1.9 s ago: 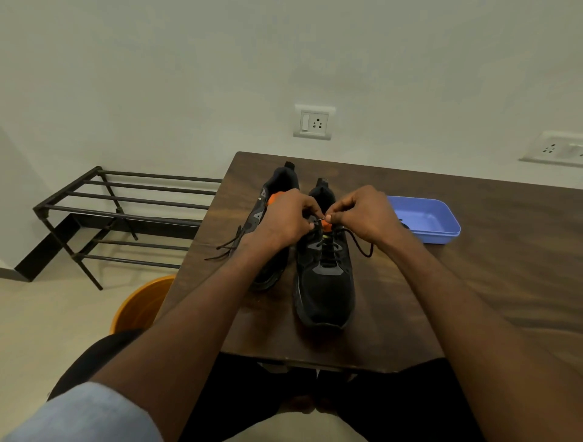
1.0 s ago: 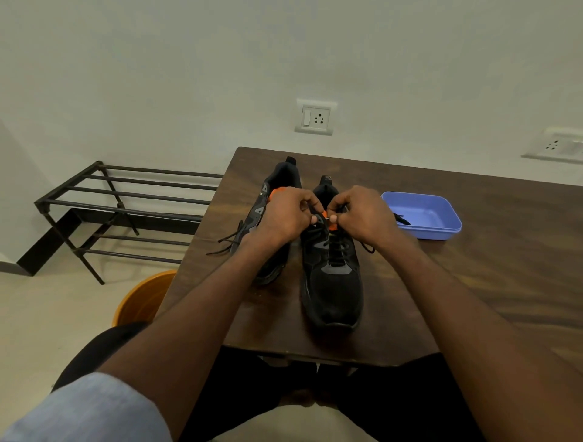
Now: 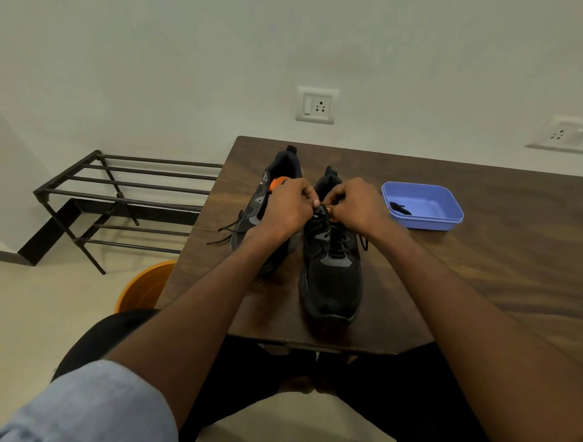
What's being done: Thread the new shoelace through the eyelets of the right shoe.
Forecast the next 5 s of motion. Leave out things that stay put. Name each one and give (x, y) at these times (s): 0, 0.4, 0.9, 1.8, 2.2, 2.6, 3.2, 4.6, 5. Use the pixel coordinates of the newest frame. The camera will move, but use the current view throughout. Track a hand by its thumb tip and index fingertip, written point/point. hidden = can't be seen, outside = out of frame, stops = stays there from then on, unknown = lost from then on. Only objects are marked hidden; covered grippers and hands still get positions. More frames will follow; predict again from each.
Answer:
black shoelace: (334, 229) (335, 229) (331, 228) (327, 225) (319, 220) (316, 222) (332, 219) (331, 223) (331, 225)
left hand: (314, 200)/(316, 202) (320, 207)/(320, 212) (321, 202)/(315, 203) (311, 195)/(307, 198) (304, 194)/(302, 200) (294, 189)/(284, 193) (282, 193)/(282, 178) (338, 193)/(339, 195) (330, 184)/(336, 191)
right hand: (331, 207)/(323, 210) (337, 207)/(330, 213) (330, 224)/(325, 194) (333, 234)/(332, 208) (314, 213)/(313, 204) (320, 221)/(325, 214) (356, 164)/(345, 162) (341, 184)/(336, 180) (358, 209)/(336, 202)

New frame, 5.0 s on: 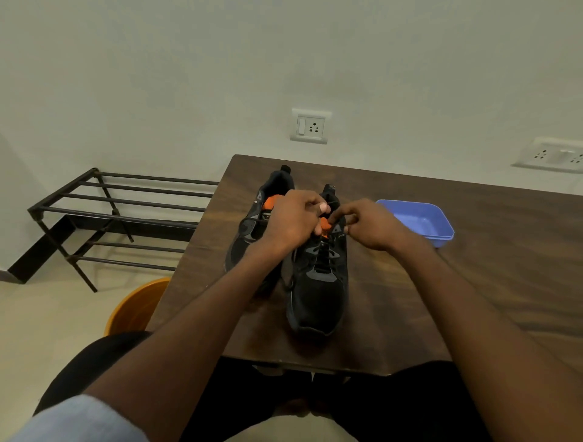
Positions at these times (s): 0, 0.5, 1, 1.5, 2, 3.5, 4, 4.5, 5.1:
black shoelace: (323, 243) (328, 244) (327, 242) (321, 242) (325, 245) (332, 234) (323, 239) (321, 244) (323, 247)
left hand: (322, 203)/(328, 210) (327, 215)/(325, 221) (323, 218)/(326, 226) (323, 226)/(328, 231) (326, 225)/(328, 234) (305, 225)/(312, 220) (300, 223)/(301, 226) (295, 221)/(302, 227) (305, 224)/(302, 226)
right hand: (350, 227)/(329, 220) (347, 227)/(333, 229) (343, 227)/(333, 229) (342, 229)/(334, 227) (339, 228)/(332, 226) (408, 190)/(404, 191) (362, 218)/(368, 224) (334, 233)/(338, 236) (339, 238)/(336, 240)

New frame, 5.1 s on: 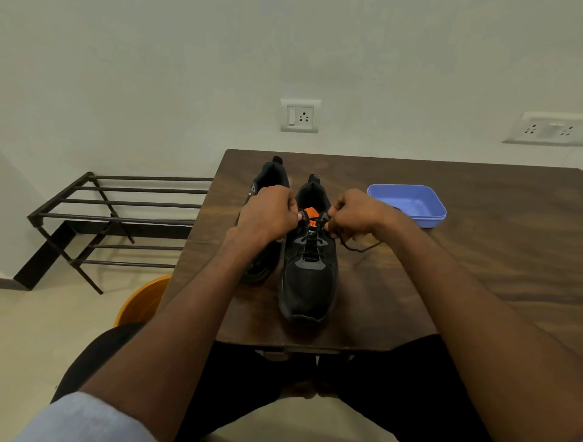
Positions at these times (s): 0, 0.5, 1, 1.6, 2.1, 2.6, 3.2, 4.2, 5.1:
black shoelace: (317, 233) (293, 240) (292, 236) (310, 219) (310, 221) (310, 221) (313, 225) (314, 225) (309, 225)
left hand: (299, 212)/(295, 214) (304, 207)/(301, 223) (295, 214)/(297, 220) (305, 174)/(306, 197) (309, 191)/(314, 187) (307, 182)/(307, 190) (274, 198)/(267, 202) (288, 211)/(285, 218) (301, 182)/(304, 196)
right hand: (332, 224)/(330, 226) (293, 241)/(279, 240) (295, 223)/(290, 224) (327, 174)/(311, 170) (320, 198)/(304, 196) (315, 177)/(316, 180) (364, 207)/(360, 217) (340, 210)/(341, 219) (323, 187)/(318, 195)

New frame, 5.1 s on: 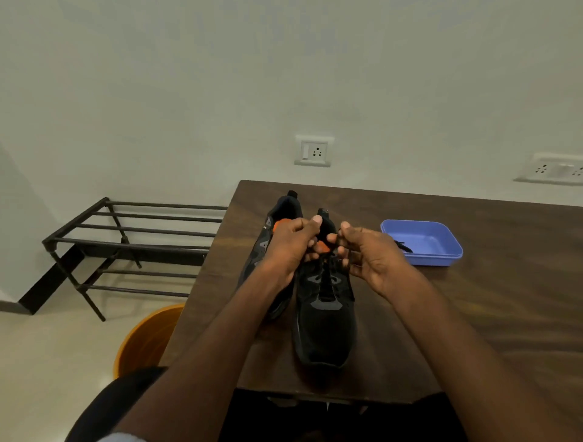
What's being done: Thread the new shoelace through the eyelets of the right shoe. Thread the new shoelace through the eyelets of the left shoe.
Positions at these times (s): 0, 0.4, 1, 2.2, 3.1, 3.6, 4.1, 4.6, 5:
black sneaker with orange tongue: (324, 296) (324, 296) (324, 296) (324, 296) (324, 296) (324, 296) (324, 290) (335, 268) (343, 290)
black sneaker with orange tongue: (270, 255) (270, 255) (270, 255) (270, 255) (270, 255) (270, 255) (275, 255) (283, 266) (285, 275)
black shoelace: (326, 262) (348, 249) (344, 251) (349, 270) (345, 279) (342, 276) (366, 274) stops
left hand: (319, 219)/(322, 233) (323, 230)/(336, 228) (328, 229)/(332, 239) (319, 245)/(313, 237) (301, 245)/(293, 245) (301, 243)/(292, 245) (292, 287)/(259, 251) (326, 262)/(301, 229) (382, 260)/(373, 224)
right hand: (341, 225)/(336, 233) (337, 240)/(328, 233) (337, 238)/(332, 238) (322, 236)/(325, 239) (377, 270)/(373, 265) (385, 275)/(380, 272) (311, 286)/(340, 245) (327, 251)/(356, 236) (404, 231)/(397, 229)

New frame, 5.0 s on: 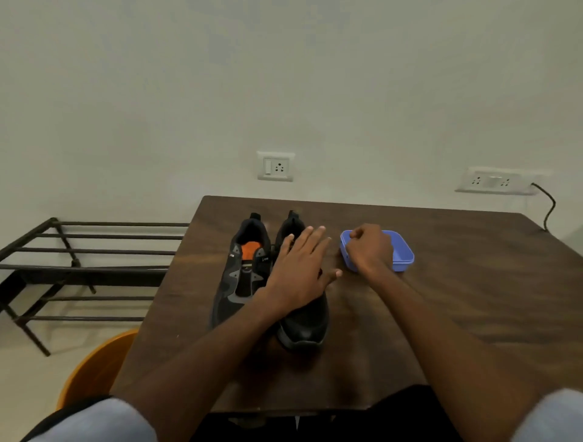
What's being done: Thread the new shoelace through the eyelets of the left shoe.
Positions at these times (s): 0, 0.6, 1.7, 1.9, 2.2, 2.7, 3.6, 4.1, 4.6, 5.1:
black sneaker with orange tongue: (302, 301) (304, 306) (288, 291) stops
black shoelace: (356, 254) (354, 252) (322, 242) (321, 252) (286, 222) (335, 301) (329, 293) (336, 316) (338, 315) (339, 292)
left hand: (339, 268)/(329, 235) (342, 274)/(336, 252) (313, 262)/(317, 271) (272, 222)/(270, 240) (276, 209)/(276, 228) (267, 218)/(267, 231) (253, 235)/(251, 243) (253, 249)/(255, 253) (249, 266)/(248, 270) (245, 295)/(246, 292)
right hand: (359, 241)/(353, 239) (361, 247)/(362, 247) (333, 202)/(330, 208) (349, 221)/(352, 241) (291, 215)/(282, 232) (287, 238)/(289, 219) (316, 248)/(314, 249) (275, 275)/(267, 255) (266, 274)/(268, 275) (267, 284)/(262, 292)

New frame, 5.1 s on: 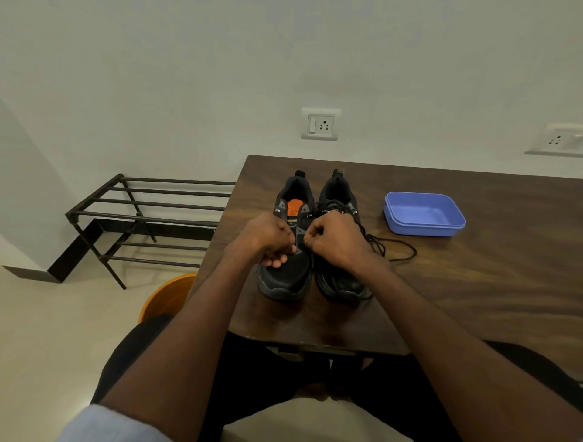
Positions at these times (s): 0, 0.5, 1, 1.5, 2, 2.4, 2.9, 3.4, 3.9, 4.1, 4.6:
left hand: (290, 246)/(292, 243) (288, 239)/(294, 244) (289, 240)/(291, 250) (271, 217)/(266, 222) (281, 216)/(284, 220) (287, 234)/(273, 237) (280, 235)/(272, 239) (278, 237)/(273, 229) (272, 251)/(286, 221) (273, 248)/(281, 226) (271, 246)/(279, 231)
right hand: (312, 237)/(307, 243) (306, 239)/(302, 247) (305, 248)/(289, 222) (289, 260)/(298, 240) (290, 228)/(288, 228) (295, 231)/(291, 233) (292, 245)/(289, 244) (287, 247)/(280, 246) (287, 244)/(284, 238) (283, 247)/(281, 248) (285, 246)/(282, 248)

